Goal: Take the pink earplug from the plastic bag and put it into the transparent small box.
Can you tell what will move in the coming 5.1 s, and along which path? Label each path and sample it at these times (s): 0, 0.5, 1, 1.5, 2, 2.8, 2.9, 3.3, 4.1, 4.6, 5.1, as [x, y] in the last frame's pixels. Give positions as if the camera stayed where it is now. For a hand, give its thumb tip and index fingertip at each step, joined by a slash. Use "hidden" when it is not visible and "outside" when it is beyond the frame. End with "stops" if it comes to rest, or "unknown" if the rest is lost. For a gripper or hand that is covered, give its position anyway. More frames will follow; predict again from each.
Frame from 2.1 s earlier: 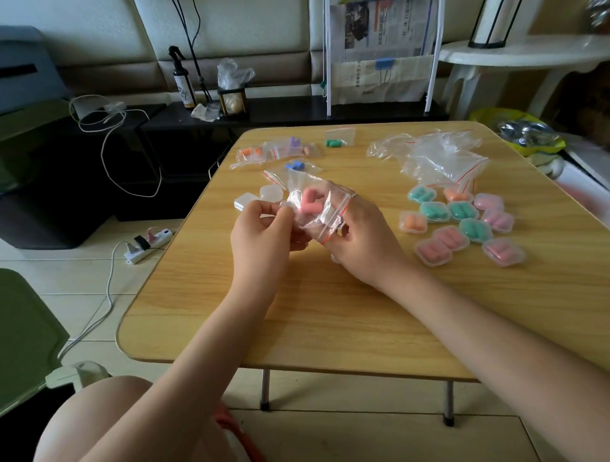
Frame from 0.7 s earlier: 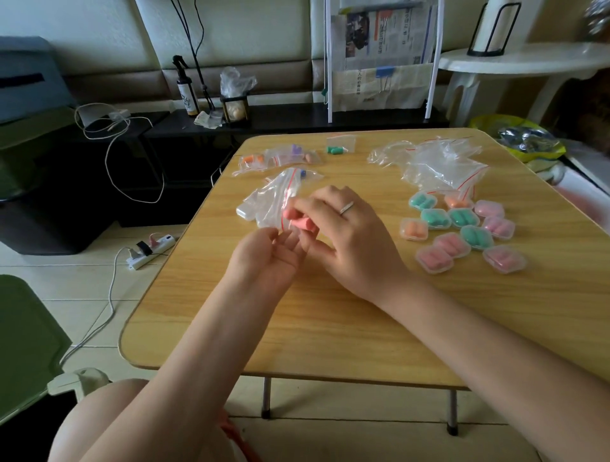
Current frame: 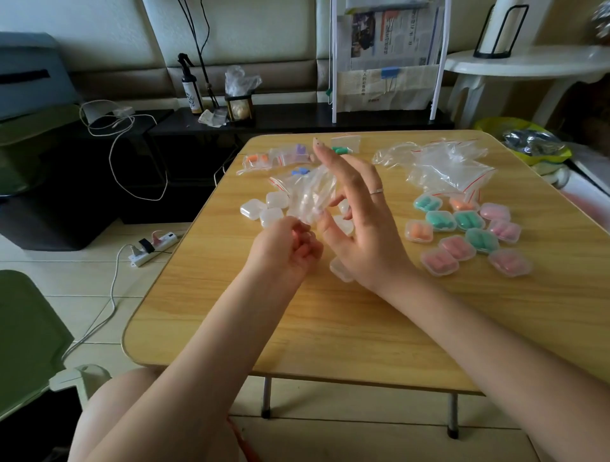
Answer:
clear zip bag: [311, 195] [418, 138] [452, 157] [457, 174] stops
pink earplug: [301, 250] hidden hidden hidden [318, 240] [337, 251] [339, 252] [336, 241] [331, 222] [336, 217] [323, 228]
pink earplug: hidden hidden hidden hidden hidden hidden hidden hidden [324, 253] [334, 261] [320, 257]
small transparent box: [341, 270] [341, 270] [356, 263] [340, 223] [342, 210] [358, 238] [348, 221] [326, 208] [314, 206] [347, 208] [329, 212]
left hand: [304, 224]/[306, 220] [373, 229]/[352, 214] [371, 264]/[354, 236] [336, 213]/[331, 233] [332, 203]/[338, 225] [350, 235]/[367, 267] [333, 224]/[351, 249] [318, 206]/[346, 225] [304, 203]/[334, 217] [337, 207]/[364, 223] [330, 211]/[347, 219]
right hand: [316, 205]/[317, 150] [428, 144]/[429, 134] [419, 168]/[430, 155] [340, 230]/[316, 202] [343, 218]/[335, 191] [354, 205]/[344, 200] [362, 195]/[358, 193] [324, 239]/[339, 205] [342, 218]/[337, 217] [345, 213]/[340, 207] [344, 219]/[338, 221]

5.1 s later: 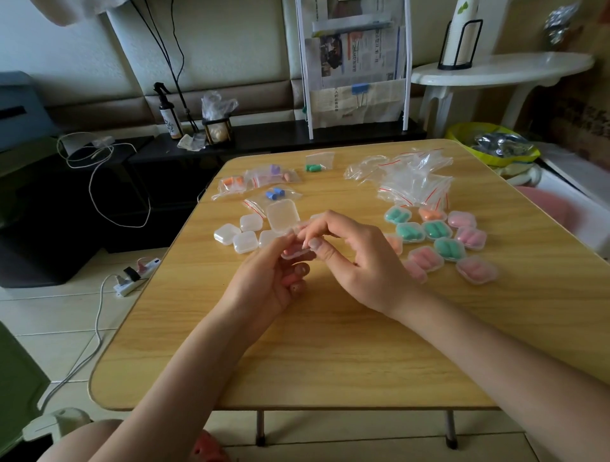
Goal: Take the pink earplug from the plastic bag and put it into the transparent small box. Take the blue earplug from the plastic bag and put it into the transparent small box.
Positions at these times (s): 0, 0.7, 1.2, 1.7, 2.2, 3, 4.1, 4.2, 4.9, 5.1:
pink earplug: [291, 250] [279, 249] [301, 252] [302, 253] [307, 254] [363, 228] hidden hidden hidden [357, 239]
pink earplug: [290, 279] [295, 251] [312, 228] [312, 246] [319, 253] [372, 229] hidden hidden [368, 240] [368, 240]
small transparent box: [290, 236] [279, 237] [303, 245] [301, 245] [309, 247] [364, 228] hidden hidden [364, 239] [364, 239]
clear zip bag: [270, 197] [270, 197] [270, 197] [270, 197] [270, 197] [270, 197] [258, 197] [258, 198] [273, 202] [278, 206]
blue earplug: [272, 194] [272, 194] [272, 194] [272, 194] [272, 194] [272, 194] [265, 194] [267, 195] [288, 197] hidden
small transparent box: [312, 247] [312, 247] [312, 247] [312, 247] [312, 247] [312, 247] [293, 257] stops
left hand: [297, 233]/[314, 239] [283, 240]/[294, 243] [298, 245]/[315, 245] [301, 242]/[306, 247] [292, 233]/[313, 244] [297, 254]/[297, 229] [305, 257]/[302, 243] [305, 248]/[298, 236] [266, 222]/[266, 223] [282, 227]/[277, 229]
right hand: [309, 240]/[304, 243] [300, 255]/[302, 248] [312, 231]/[318, 221] [315, 242]/[313, 244] [323, 229]/[306, 209] [357, 226]/[343, 212] [275, 202]/[277, 202] [278, 194]/[279, 200] [293, 227]/[285, 215] [273, 227]/[282, 218]

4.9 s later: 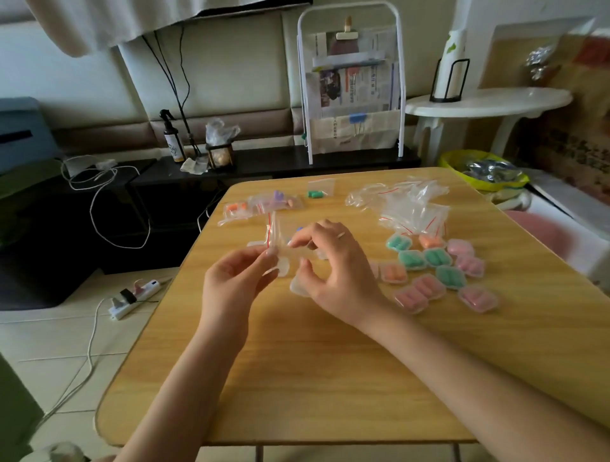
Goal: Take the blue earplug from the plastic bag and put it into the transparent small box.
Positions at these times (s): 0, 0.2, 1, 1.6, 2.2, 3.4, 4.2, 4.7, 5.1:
clear zip bag: [283, 234] [290, 239] [295, 260] [289, 259] [271, 257] [290, 256] [279, 256] [255, 250] [273, 238]
blue earplug: [298, 231] hidden hidden [291, 262] [260, 262] [289, 257] [279, 261] [297, 248] hidden
left hand: [275, 252]/[274, 252] [291, 257]/[285, 260] [282, 251]/[282, 279] [266, 258]/[266, 277] [293, 256]/[285, 278] [274, 248]/[274, 262] [252, 247]/[263, 257] [235, 260]/[212, 250] [252, 256]/[257, 242]
right hand: [300, 257]/[293, 245] [282, 257]/[290, 249] [291, 255]/[297, 263] [296, 250]/[303, 256] [290, 259]/[283, 268] [288, 266]/[275, 227] [283, 265]/[281, 241] [291, 255]/[293, 251] [324, 254]/[311, 260]

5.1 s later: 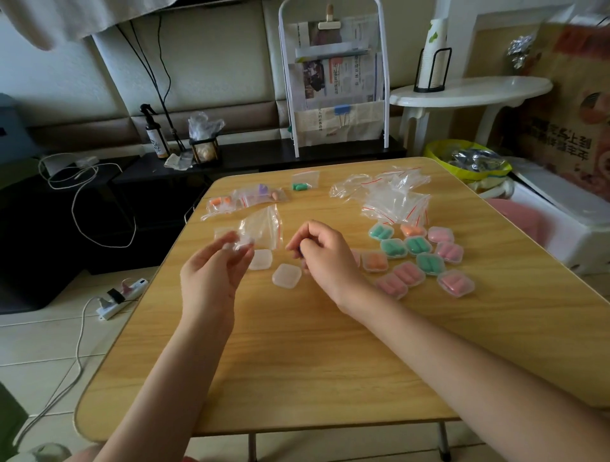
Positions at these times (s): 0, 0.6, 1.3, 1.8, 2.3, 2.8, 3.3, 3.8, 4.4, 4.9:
clear zip bag: [254, 230] [283, 233] [372, 187] [373, 188] [387, 191] stops
blue earplug: hidden hidden [400, 181] hidden hidden hidden [317, 276] hidden hidden hidden
small transparent box: [287, 275] [287, 275] [282, 272] [278, 270] [292, 259] [295, 264] [292, 259] [292, 259] [288, 259] [285, 252]
left hand: [234, 249]/[239, 235] [265, 241]/[269, 229] [303, 283]/[310, 249] [294, 273]/[291, 244] [297, 278]/[291, 249] [303, 278]/[297, 253] [302, 263]/[293, 233] [299, 258]/[300, 243] [285, 252]/[287, 246] [272, 237]/[294, 248]
right hand: [307, 245]/[293, 250] [306, 233]/[302, 254] [390, 170]/[388, 195] [396, 163]/[389, 191] [283, 262]/[293, 255] [294, 248]/[302, 279] [300, 246]/[296, 272] [299, 242]/[300, 274] [289, 254]/[273, 230] [280, 251]/[281, 240]

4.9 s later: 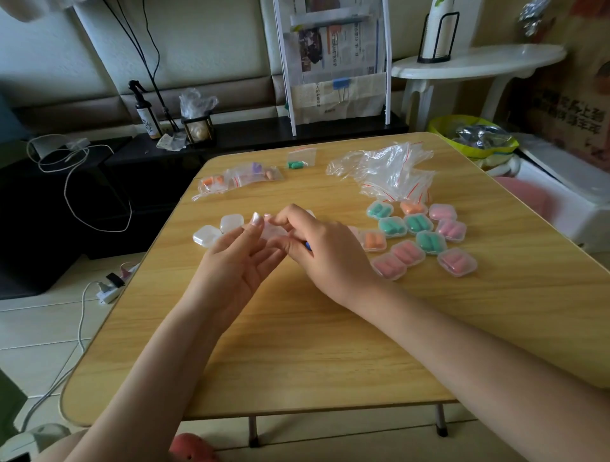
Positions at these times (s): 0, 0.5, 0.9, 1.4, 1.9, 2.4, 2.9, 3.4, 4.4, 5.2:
blue earplug: [308, 246] [301, 241] [296, 238] [289, 234] [283, 244] [274, 236] [264, 236] [271, 240] [266, 254] [257, 253]
blue earplug: hidden hidden hidden [323, 230] [316, 234] [305, 230] [294, 226] [283, 240] [276, 251] [268, 253]
small transparent box: [273, 230] [273, 229] [298, 246] [282, 241] [288, 243] [285, 237] [270, 231] [278, 233] [270, 247] [264, 248]
left hand: [261, 215]/[286, 227] [262, 217]/[283, 222] [288, 242]/[292, 223] [273, 238]/[281, 231] [275, 234]/[289, 228] [280, 241]/[284, 226] [272, 234]/[267, 230] [273, 240]/[277, 229] [263, 237]/[281, 233] [244, 237]/[267, 217]
right hand: [270, 230]/[271, 218] [282, 221]/[271, 203] [304, 204]/[293, 221] [285, 222]/[290, 225] [280, 231]/[284, 234] [311, 222]/[278, 228] [288, 216]/[289, 214] [277, 221]/[285, 224] [276, 229]/[262, 219] [254, 267]/[262, 238]

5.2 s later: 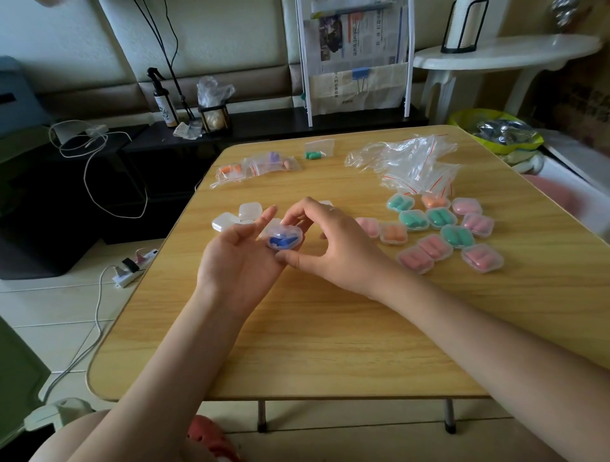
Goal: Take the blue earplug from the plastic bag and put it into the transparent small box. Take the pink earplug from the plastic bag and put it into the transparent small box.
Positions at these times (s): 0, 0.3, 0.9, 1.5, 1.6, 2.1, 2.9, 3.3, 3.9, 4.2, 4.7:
blue earplug: [277, 241] [292, 228] [339, 232] [376, 269] [376, 269] [376, 269] [376, 269] [376, 269] [376, 269] [376, 269] hidden
blue earplug: [288, 241] [301, 218] [347, 226] [384, 270] [384, 270] [384, 270] [384, 270] [384, 270] [384, 270] [384, 270] hidden
small transparent box: [284, 236] [297, 224] [343, 229] [379, 268] [379, 268] [379, 268] [379, 268] [379, 268] [379, 268] [379, 268] hidden
small transparent box: hidden hidden [267, 230] [272, 237] [275, 239] [299, 264] [305, 270] stops
clear zip bag with pink earplugs: [281, 165] [281, 165] [281, 165] [281, 165] [274, 165] [275, 168] [265, 221] [283, 242] [284, 246] [285, 219] [297, 214]
left hand: [265, 224]/[287, 205] [261, 207]/[304, 211] [272, 231]/[282, 220] [264, 243]/[271, 226] [271, 241]/[277, 222] [315, 267]/[318, 244] [273, 215]/[268, 228] [277, 211]/[270, 234] [276, 204]/[277, 234] [273, 210]/[280, 236] [279, 216]/[275, 241]
right hand: [275, 254]/[283, 226] [293, 217]/[293, 224] [336, 238]/[334, 229] [292, 172]/[275, 155] [291, 176]/[279, 154] [297, 154]/[293, 161] [288, 222]/[278, 201] [271, 232]/[269, 231] [279, 221]/[283, 232] [279, 220]/[282, 233] [298, 207]/[311, 216]

